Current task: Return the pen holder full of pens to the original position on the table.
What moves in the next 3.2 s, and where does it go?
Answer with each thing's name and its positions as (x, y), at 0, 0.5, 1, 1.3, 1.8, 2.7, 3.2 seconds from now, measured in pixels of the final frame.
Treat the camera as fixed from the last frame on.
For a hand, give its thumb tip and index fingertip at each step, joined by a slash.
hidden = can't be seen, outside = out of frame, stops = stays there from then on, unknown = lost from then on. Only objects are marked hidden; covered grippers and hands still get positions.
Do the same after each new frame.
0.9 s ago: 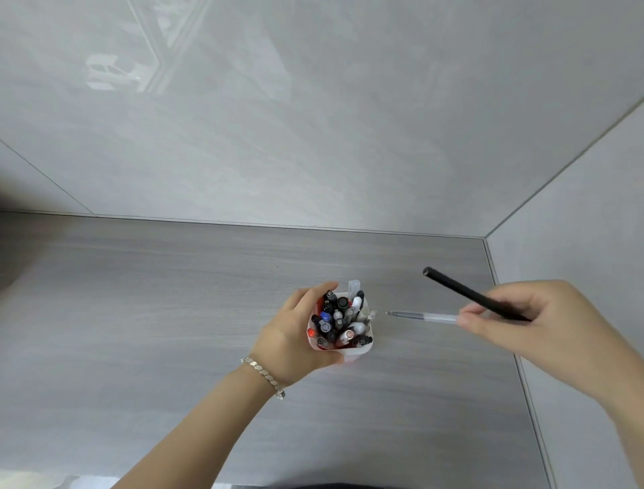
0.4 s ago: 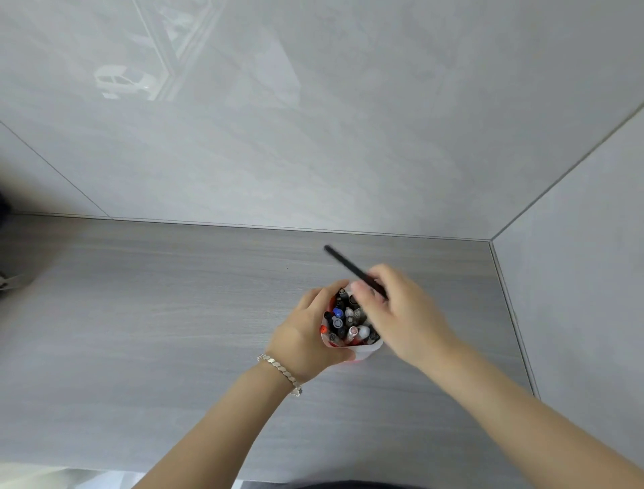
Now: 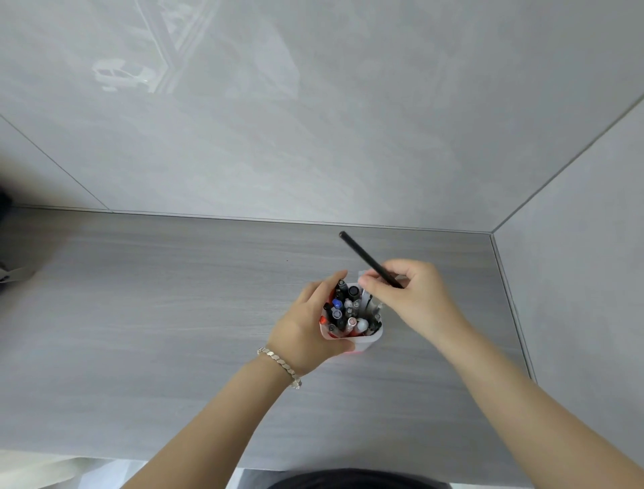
white and pink pen holder full of pens: (352, 318) (352, 319) (352, 319) (352, 319) (349, 319) (187, 248) (160, 231)
black pen: (372, 261) (430, 292) (397, 348) (355, 327) hidden hidden hidden
left hand: (357, 343)/(350, 270) (348, 322)/(350, 276) (365, 322)/(362, 280) (367, 314)/(361, 282) (353, 339)/(332, 269) (202, 268)/(188, 219) (155, 248)/(145, 206)
right hand: (355, 279)/(359, 280) (441, 331)/(420, 326) (403, 360)/(400, 360) (365, 327)/(358, 326) (348, 326)/(345, 320) (312, 285)/(306, 283) (270, 282)/(269, 281)

